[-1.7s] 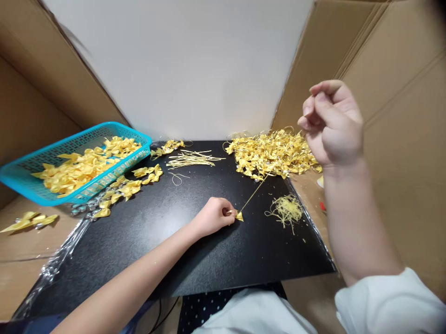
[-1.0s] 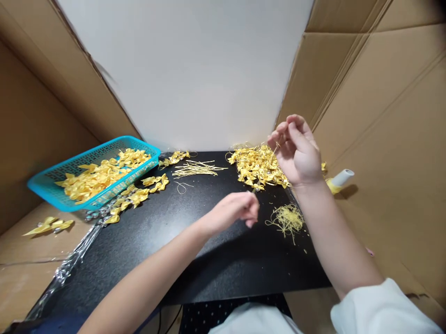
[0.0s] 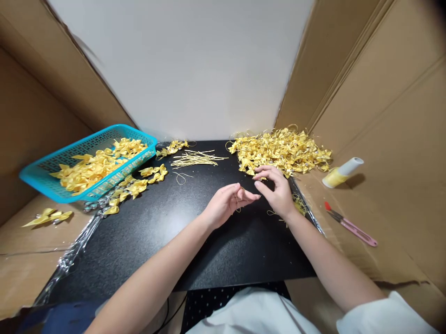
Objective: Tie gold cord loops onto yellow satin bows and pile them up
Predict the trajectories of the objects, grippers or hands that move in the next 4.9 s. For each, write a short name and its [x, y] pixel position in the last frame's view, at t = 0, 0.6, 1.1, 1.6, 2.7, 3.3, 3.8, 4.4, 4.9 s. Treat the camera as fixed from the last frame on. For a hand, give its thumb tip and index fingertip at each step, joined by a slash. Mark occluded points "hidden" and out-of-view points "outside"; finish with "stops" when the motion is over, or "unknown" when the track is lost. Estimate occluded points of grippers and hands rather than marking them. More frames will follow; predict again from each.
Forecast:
yellow satin bow: [238, 210] hidden hidden [236, 205] stops
length of gold cord: hidden hidden hidden [247, 200] [251, 211] [242, 210] [240, 203] [238, 199] [237, 197]
left hand: [243, 184]/[240, 199] [242, 193]/[243, 209] [245, 196]/[252, 202] [240, 190]/[240, 199] [220, 204]/[218, 209] [223, 201]/[219, 208] [219, 199]/[216, 205] [221, 207]/[227, 202] [228, 201]/[229, 203]
right hand: [255, 182]/[252, 182] [244, 195]/[237, 194] [253, 203]/[256, 206] [256, 203]/[258, 206] [265, 203]/[266, 205] [237, 217]/[242, 214] [243, 204]/[246, 208] [241, 201]/[245, 206] [241, 196]/[245, 201]

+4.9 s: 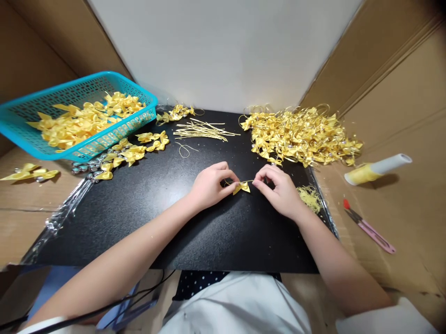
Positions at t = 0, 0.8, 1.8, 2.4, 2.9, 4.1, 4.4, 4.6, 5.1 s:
yellow satin bow: [242, 187] [240, 186] [239, 186] [237, 187] stops
length of gold cord: [248, 181] [252, 177] [259, 189] [242, 181] [241, 184] [238, 182] stops
left hand: [237, 184]/[237, 185] [238, 181]/[239, 181] [232, 175]/[235, 173] [236, 178]/[236, 175] [228, 183]/[234, 185] [233, 185]/[229, 184] [231, 181]/[228, 183] stops
right hand: [253, 181]/[257, 187] [257, 177]/[261, 183] [259, 177]/[260, 174] [243, 184]/[243, 187] stops

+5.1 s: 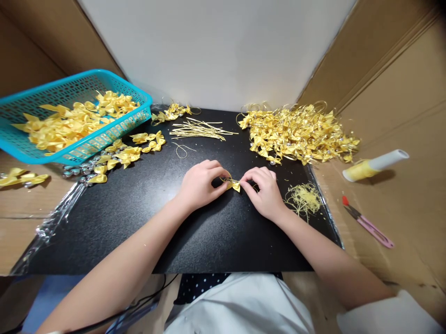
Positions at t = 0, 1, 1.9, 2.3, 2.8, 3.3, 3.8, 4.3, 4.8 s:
length of gold cord: [238, 181] [240, 181] [240, 183] [240, 183] [238, 182] [237, 171] [233, 169] [236, 175] [234, 182]
left hand: [229, 183]/[228, 181] [218, 181]/[224, 180] [225, 180]/[225, 182] [227, 180]/[227, 180] [229, 180]/[232, 179] [238, 189]/[241, 184] [237, 189]/[237, 190] [234, 181]/[233, 183] [233, 180]/[231, 183]
right hand: [241, 182]/[243, 187] [246, 181]/[247, 186] [244, 182]/[245, 188] [243, 183]/[244, 188] [243, 184]/[244, 189] [242, 185]/[243, 189] [241, 183]/[234, 174] [242, 184]/[239, 185] [238, 187]/[237, 184]

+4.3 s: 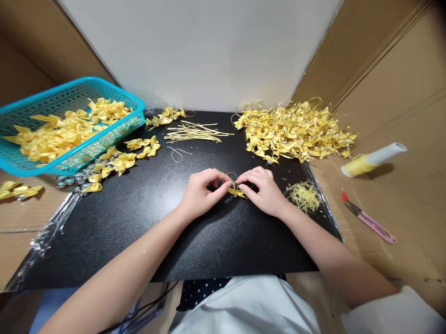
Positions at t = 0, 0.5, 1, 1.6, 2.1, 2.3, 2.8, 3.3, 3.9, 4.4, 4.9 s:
yellow satin bow: [237, 193] [230, 197] [229, 197] [230, 199] [230, 202] [230, 201] [232, 201] [238, 198] [237, 196] [237, 199] [242, 199]
length of gold cord: [233, 177] [231, 185] [227, 185] [225, 186] [225, 188] [226, 188] [220, 211] [218, 193] [231, 190] stops
left hand: [230, 183]/[230, 185] [230, 182]/[228, 185] [221, 184]/[222, 189] [221, 181]/[220, 184] [222, 182]/[222, 186] [224, 183]/[223, 187] [215, 184]/[213, 192] [219, 183]/[215, 178] [230, 193]/[224, 203] [233, 192]/[227, 203] [231, 189]/[223, 201]
right hand: [239, 186]/[236, 187] [236, 189]/[234, 186] [230, 189]/[228, 188] [228, 192]/[228, 194] [232, 193]/[233, 194] [230, 194]/[231, 194] [232, 193]/[234, 197] [236, 190]/[238, 194] [237, 194]/[237, 192] [236, 192]/[237, 195] [239, 195]/[241, 198]

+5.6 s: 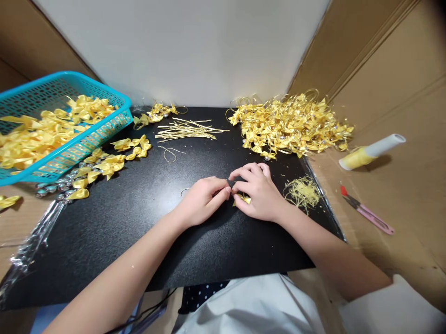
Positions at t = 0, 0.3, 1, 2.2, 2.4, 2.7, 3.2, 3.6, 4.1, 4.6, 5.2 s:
length of gold cord: [231, 192] [230, 190] [230, 190] [223, 189] [221, 187] [222, 185] [221, 188] [220, 186] [220, 187] [219, 189] [201, 165]
pink thread snips: [367, 214] [367, 214] [367, 214] [367, 214] [367, 214] [365, 210] [313, 195] [247, 190] [247, 187] [247, 189] [360, 196]
left hand: [230, 189]/[224, 202] [227, 186]/[220, 199] [225, 184]/[215, 197] [218, 183]/[207, 194] [217, 180]/[206, 192] [220, 176]/[213, 191] [222, 178]/[216, 192] [222, 179]/[215, 194] [221, 179]/[216, 194] [221, 178]/[215, 193] [231, 187]/[229, 183]
right hand: [235, 194]/[236, 197] [237, 195]/[238, 199] [239, 195]/[242, 200] [284, 188]/[280, 183] [351, 207]/[357, 196] [358, 210]/[357, 209] [308, 194]/[304, 193] [248, 194]/[255, 193] [247, 191]/[253, 189] [249, 188]/[253, 189] [354, 194]/[357, 195]

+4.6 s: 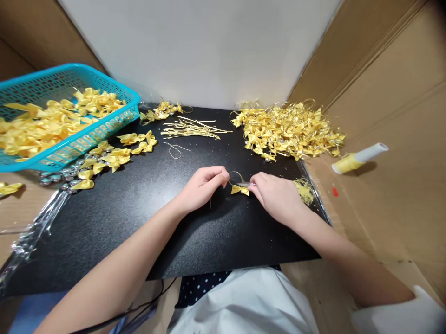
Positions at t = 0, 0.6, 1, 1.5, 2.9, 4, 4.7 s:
length of gold cord: [229, 182] [215, 160] stops
pink thread snips: [249, 186] [350, 197] [353, 202] stops
left hand: [227, 174]/[220, 188] [234, 184]/[232, 180] [236, 194]/[231, 196] [238, 188]/[228, 202] [243, 192]/[235, 194] [244, 191]/[240, 197] [243, 191]/[240, 196]
right hand: [251, 186]/[254, 187] [345, 195]/[347, 196] [246, 202]/[246, 198] [248, 186]/[245, 189] [253, 185]/[256, 196] [251, 189]/[251, 196] [252, 188]/[254, 194]

